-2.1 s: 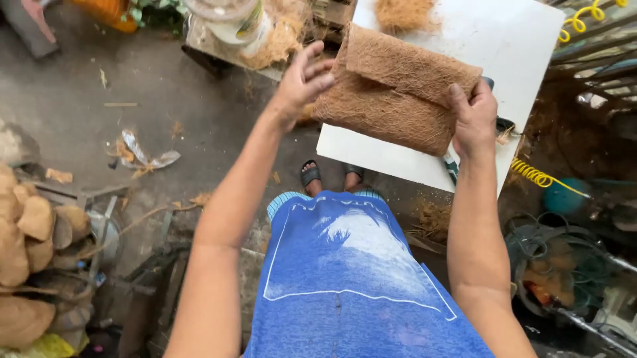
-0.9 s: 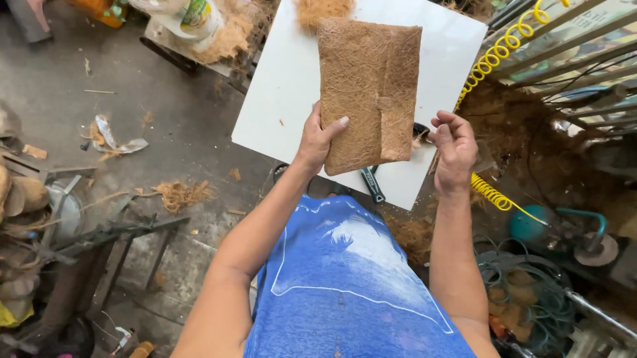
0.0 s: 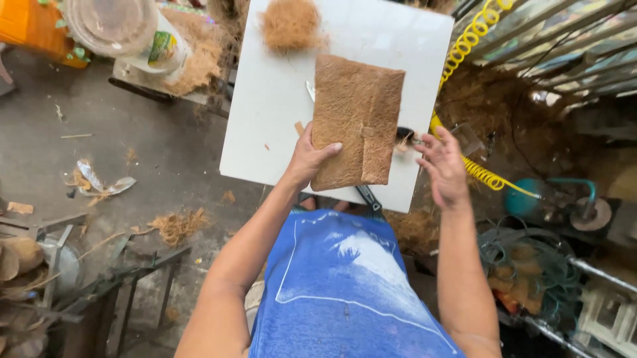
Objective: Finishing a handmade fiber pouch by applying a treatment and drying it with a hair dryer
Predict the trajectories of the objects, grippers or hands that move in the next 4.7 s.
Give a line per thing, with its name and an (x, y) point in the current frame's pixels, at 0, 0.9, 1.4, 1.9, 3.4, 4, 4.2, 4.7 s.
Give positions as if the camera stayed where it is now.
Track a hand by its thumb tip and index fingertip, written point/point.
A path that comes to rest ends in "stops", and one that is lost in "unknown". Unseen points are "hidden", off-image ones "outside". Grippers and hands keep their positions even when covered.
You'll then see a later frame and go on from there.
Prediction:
brown coconut fiber pouch: (356, 121) (412, 75) (381, 59) (368, 45) (310, 95) (317, 94) stops
metal spray gun with canister: hidden hidden hidden hidden (586, 104) (583, 136) (611, 143) (578, 158)
left hand: (346, 146)/(332, 119) (392, 101)/(383, 90) (404, 92)/(375, 87) (397, 76)/(371, 76) (313, 109)/(306, 116) (607, 127)/(611, 92) (619, 131)/(630, 113) (578, 145)/(582, 136)

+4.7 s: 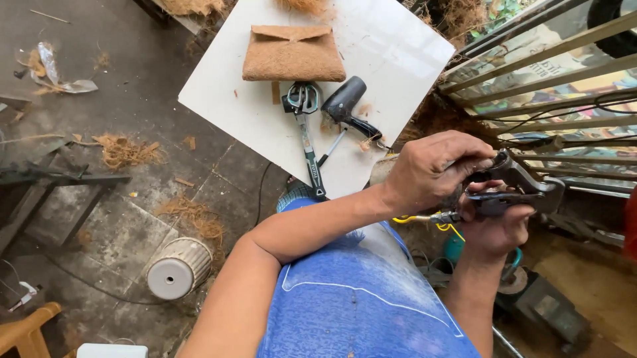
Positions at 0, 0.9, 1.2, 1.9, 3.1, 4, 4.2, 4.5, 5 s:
brown coconut fiber pouch: (293, 55) (293, 55) (293, 55) (293, 55) (293, 57) (347, 16) (370, 16) (411, 21) outside
metal spray gun with canister: (488, 184) (488, 188) (478, 191) (479, 183) (449, 173) (430, 112) (457, 111) (476, 105) (536, 71)
left hand: (485, 161)/(491, 152) (482, 160)/(489, 156) (470, 159)/(476, 157) (450, 150)/(457, 153) (267, 70)/(260, 85) (331, 58)/(311, 43) (356, 51)/(338, 38) (395, 48)/(380, 27) (434, 29)/outside
right hand: (528, 208)/(494, 185) (528, 216)/(482, 189) (523, 213)/(480, 187) (515, 201)/(477, 184) (480, 189)/(463, 174) (419, 113)/(429, 109) (457, 108)/(457, 105) (468, 106)/(473, 103) (538, 79)/(525, 68)

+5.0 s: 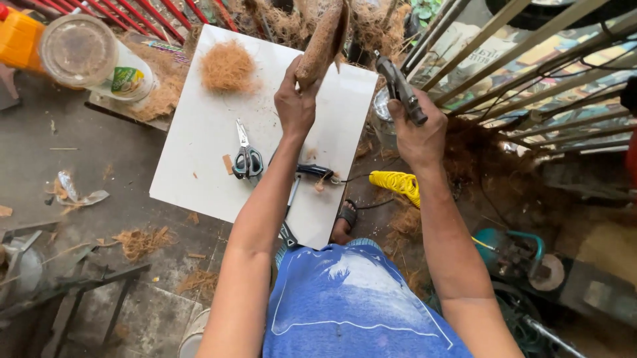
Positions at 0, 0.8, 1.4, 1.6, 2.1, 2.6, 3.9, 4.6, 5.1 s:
brown coconut fiber pouch: (324, 40) (308, 54) (317, 57) (322, 57) (316, 59) (304, 66) (342, 108) (305, 55) (322, 51)
metal spray gun with canister: (396, 94) (383, 125) (380, 112) (390, 117) (390, 119) (407, 130) (409, 127) (390, 90) (402, 85)
left hand: (316, 79)/(299, 56) (292, 73)/(279, 74) (317, 81)/(299, 73) (314, 86)/(311, 68) (313, 99)/(330, 91) (300, 102)/(315, 90) (330, 116)/(322, 96) (284, 80)/(298, 50) (300, 79)/(303, 50)
right hand: (389, 105)/(395, 90) (378, 132)/(383, 123) (372, 122)/(375, 115) (387, 120)/(391, 122) (388, 118)/(393, 123) (404, 131)/(413, 137) (410, 125)/(411, 130) (384, 93)/(392, 93) (398, 86)/(402, 89)

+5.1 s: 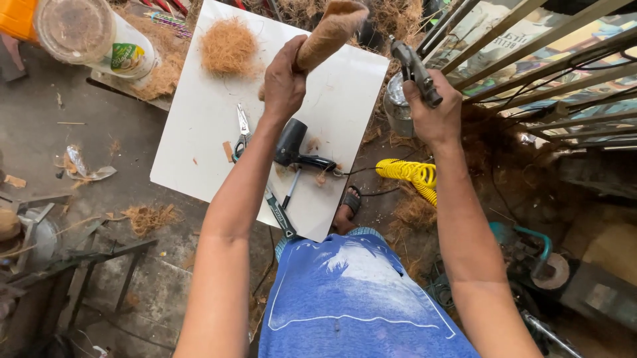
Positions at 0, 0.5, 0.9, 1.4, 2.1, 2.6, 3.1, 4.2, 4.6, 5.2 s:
brown coconut fiber pouch: (323, 40) (314, 43) (301, 45) (316, 51) (326, 38) (308, 41) (320, 55) (324, 110) (313, 93) (285, 86)
metal spray gun with canister: (410, 82) (380, 103) (396, 124) (399, 125) (409, 117) (408, 115) (422, 106) (407, 131) (386, 113) (373, 156)
left hand: (301, 68)/(304, 36) (310, 47)/(289, 41) (297, 50)/(279, 58) (300, 60)/(293, 72) (308, 59)/(311, 37) (297, 56)/(322, 41) (327, 76)/(346, 71) (321, 116)/(301, 91) (306, 106)/(295, 85) (277, 94)/(267, 82)
right hand: (405, 84)/(411, 85) (378, 111)/(383, 108) (389, 133)/(393, 130) (392, 134)/(397, 131) (407, 131)/(410, 118) (404, 121)/(411, 118) (422, 100)/(429, 98) (411, 125)/(408, 133) (388, 109)/(387, 121) (372, 152)/(378, 162)

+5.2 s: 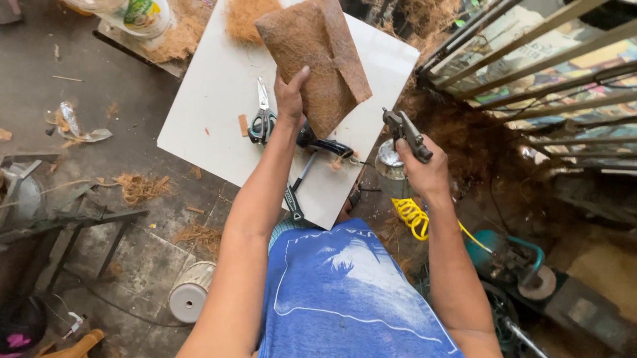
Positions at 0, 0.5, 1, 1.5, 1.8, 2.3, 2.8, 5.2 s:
brown coconut fiber pouch: (317, 62) (302, 26) (254, 2) outside outside outside outside (217, 25)
metal spray gun with canister: (400, 143) (382, 70) (315, 87) (317, 80) (333, 73) (327, 82) (353, 71) hidden
left hand: (308, 69)/(297, 55) (280, 65)/(285, 32) (256, 34)/(253, 5) (249, 6)/outside outside outside (275, 1)/outside (202, 44)/(206, 39)
right hand: (401, 139)/(403, 151) (379, 75)/(387, 88) (311, 79)/(326, 92) (305, 74)/(328, 89) (325, 68)/(341, 81) (322, 77)/(333, 94) (350, 64)/(353, 79) outside

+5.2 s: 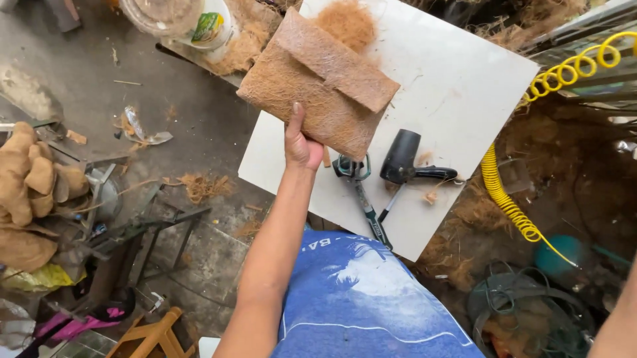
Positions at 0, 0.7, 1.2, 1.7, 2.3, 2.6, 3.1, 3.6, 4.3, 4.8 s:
brown coconut fiber pouch: (318, 86) (307, 128) (283, 183) (290, 155) (276, 161) (284, 175) (275, 146) (272, 154) stops
black hair dryer: (405, 160) (405, 160) (405, 160) (405, 160) (401, 168) (383, 174) (366, 186) (353, 200) (409, 224) (435, 310)
left hand: (298, 102)/(298, 90) (279, 144)/(290, 122) (253, 157)/(272, 146) (251, 146)/(254, 134) (232, 157)/(237, 159) (258, 182)/(271, 154) (257, 156)/(257, 139) (348, 201)/(353, 197) (358, 262)/(378, 211) (346, 233)/(347, 230)
right hand: (558, 54)/outside (324, 175)/(354, 122) (304, 211)/(316, 162) (390, 217)/(407, 206) (421, 197)/(426, 185) (393, 202)/(405, 195) (371, 211)/(381, 207) (358, 222)/(369, 217) (402, 240)/(405, 230) (444, 345)/(467, 305)

